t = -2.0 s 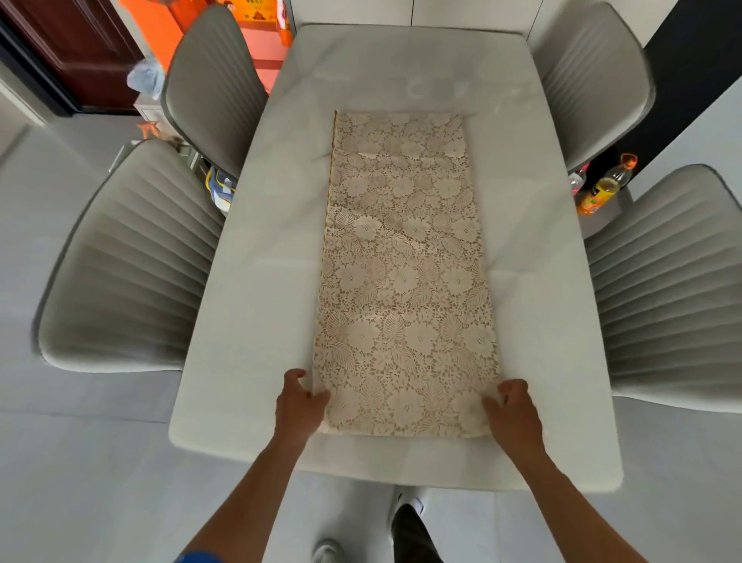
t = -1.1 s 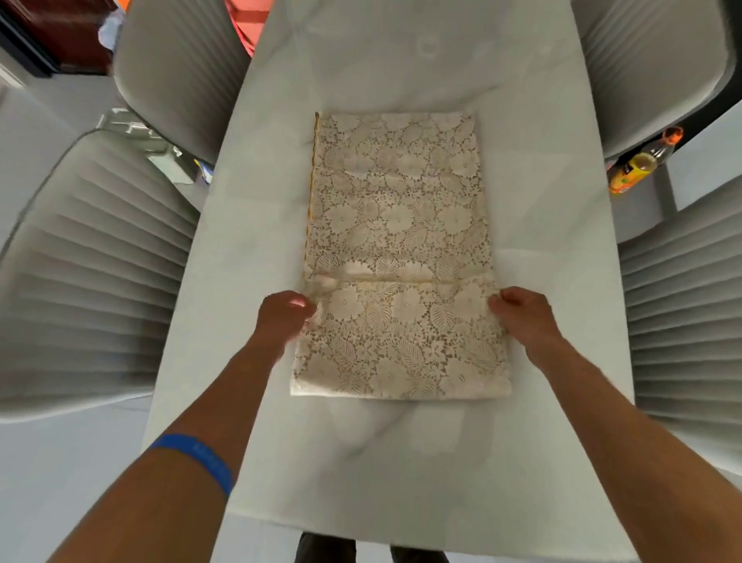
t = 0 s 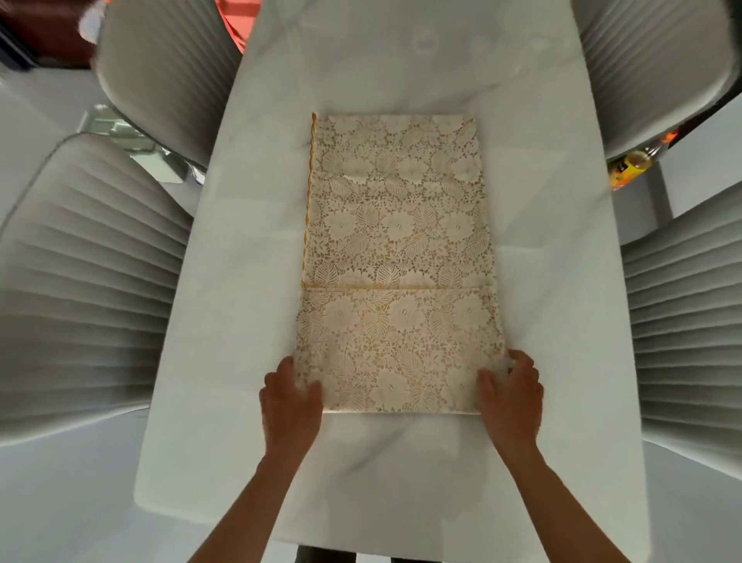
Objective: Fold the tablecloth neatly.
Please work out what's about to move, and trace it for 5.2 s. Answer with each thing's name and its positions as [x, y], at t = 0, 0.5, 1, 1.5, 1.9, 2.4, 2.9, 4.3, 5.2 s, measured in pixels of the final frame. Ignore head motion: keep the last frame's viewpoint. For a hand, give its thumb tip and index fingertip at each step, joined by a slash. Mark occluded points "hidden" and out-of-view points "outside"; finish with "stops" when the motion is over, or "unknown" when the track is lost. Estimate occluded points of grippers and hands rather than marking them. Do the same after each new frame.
beige lace tablecloth: [400, 262] [402, 320] [390, 298] [391, 299] [392, 305] [402, 314] [407, 320] [402, 290] [426, 293]
left hand: [315, 380]/[296, 364] [282, 431]/[291, 404] [305, 328]/[291, 338] [297, 358]/[286, 356] [306, 415]/[320, 384] [319, 431]/[324, 394] [305, 432]/[331, 393] [355, 310]/[346, 274] [398, 362]/[382, 358]
right hand: [488, 372]/[506, 363] [539, 433]/[522, 411] [478, 325]/[482, 322] [483, 333]/[501, 332] [488, 357]/[509, 354] [500, 417]/[499, 395] [475, 459]/[471, 439] [472, 281]/[477, 279] [456, 412]/[446, 390]

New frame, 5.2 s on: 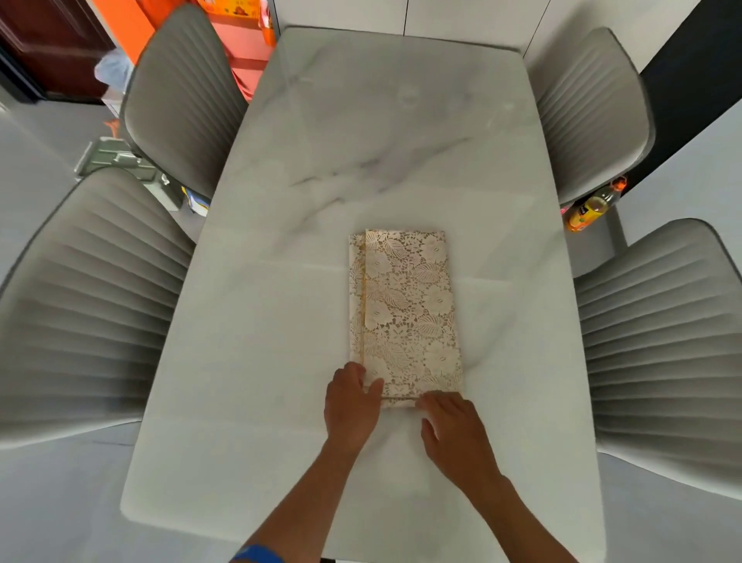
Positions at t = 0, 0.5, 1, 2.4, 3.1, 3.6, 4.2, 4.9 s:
beige lace tablecloth: [405, 316] [403, 318] [397, 354] [397, 320] [397, 323] [399, 309] [396, 294] [393, 293]
left hand: [379, 378]/[364, 374] [366, 392]/[361, 377] [341, 410]/[362, 379] [348, 334]/[344, 349] [334, 349]/[361, 320] [358, 337]/[361, 312] [352, 283]/[344, 306] [385, 298]/[384, 271]
right hand: [431, 425]/[422, 404] [440, 383]/[447, 373] [457, 434]/[436, 404] [436, 338]/[437, 332] [450, 356]/[429, 329] [436, 339]/[437, 317] [440, 283]/[447, 313] [393, 295]/[400, 271]

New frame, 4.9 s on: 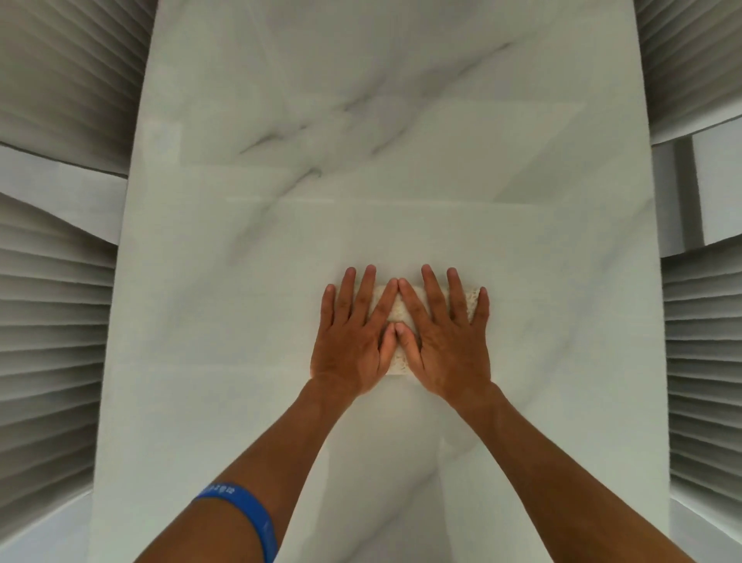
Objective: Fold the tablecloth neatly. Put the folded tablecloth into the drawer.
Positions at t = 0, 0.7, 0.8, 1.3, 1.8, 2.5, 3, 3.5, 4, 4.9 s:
beige lace tablecloth: [400, 319] [398, 360] [403, 386] [326, 546] outside hidden hidden hidden hidden outside
left hand: [389, 326]/[386, 284] [398, 356]/[362, 321] [403, 394]/[356, 366] outside outside unknown
right hand: [401, 324]/[409, 283] [411, 352]/[449, 299] [414, 376]/[471, 321] [379, 484]/[392, 443] outside unknown

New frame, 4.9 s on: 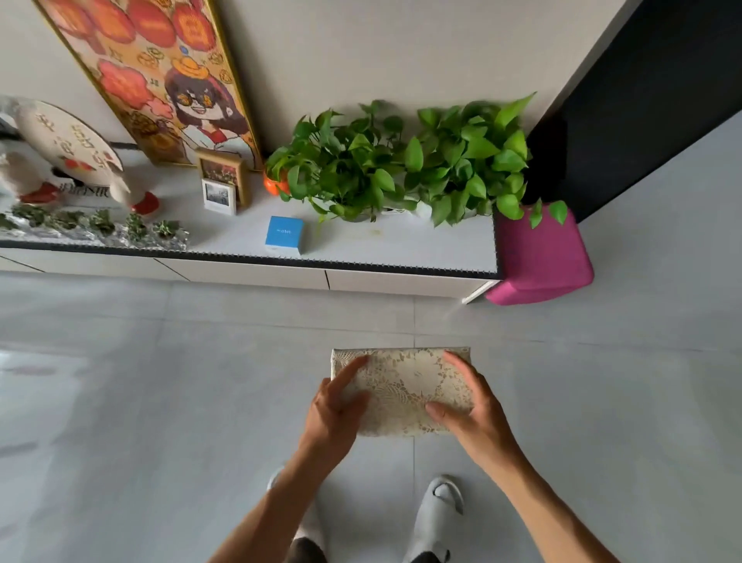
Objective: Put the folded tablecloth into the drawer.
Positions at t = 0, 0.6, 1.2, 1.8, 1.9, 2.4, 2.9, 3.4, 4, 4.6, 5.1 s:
beige lace tablecloth: [401, 390] [395, 341] [378, 345] [354, 361] [359, 363] [370, 367] [365, 372] [375, 370] [384, 343] [393, 329] [402, 319]
gray drawer with beige front: [406, 284] [406, 284] [406, 284] [411, 274] [409, 275] [405, 272] [406, 293] [407, 292] [411, 330] [404, 352] [404, 352]
left hand: [365, 395]/[367, 359] [374, 342]/[381, 320] [372, 336]/[369, 334] [348, 356]/[348, 350] [353, 357]/[353, 351] [361, 360]/[361, 355] [358, 362]/[361, 358] [370, 361]/[374, 355] [364, 335]/[369, 319] [376, 322]/[379, 309] [376, 320]/[377, 309]
right hand: [425, 406]/[439, 355] [407, 352]/[424, 326] [419, 317]/[425, 309] [438, 290]/[417, 288] [440, 289]/[417, 288] [439, 292]/[415, 290] [403, 300]/[411, 288] [393, 303]/[412, 278] [435, 310]/[424, 295] [440, 331]/[428, 319] [422, 317]/[421, 313]

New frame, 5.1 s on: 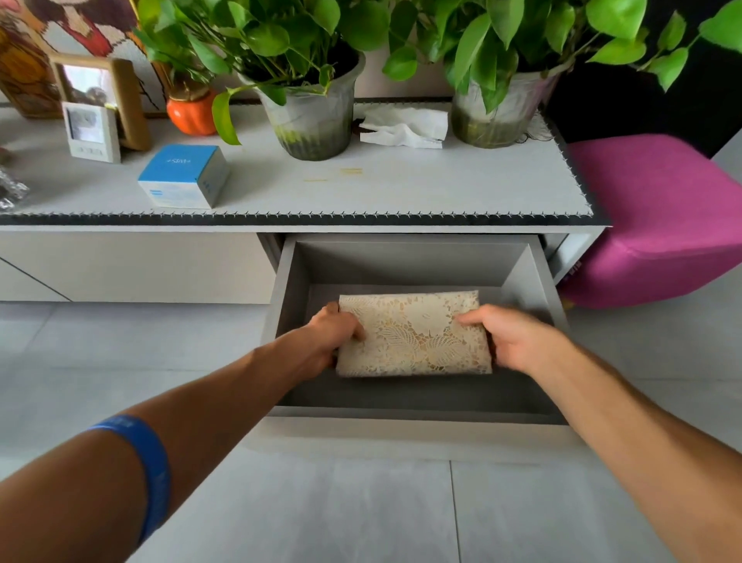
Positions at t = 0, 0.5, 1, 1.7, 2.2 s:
beige lace tablecloth: [413, 334] [407, 342] [406, 345] [404, 352] [404, 352]
gray drawer with beige front: [420, 395] [420, 395] [420, 395] [425, 411] [421, 339]
left hand: [362, 337]/[364, 318] [359, 343]/[361, 292] [372, 362]/[388, 316] [299, 480]/[364, 438] [298, 391]/[355, 363]
right hand: [451, 326]/[448, 323] [446, 336]/[462, 329] [437, 349]/[424, 311] [468, 468]/[427, 431] [500, 404]/[453, 359]

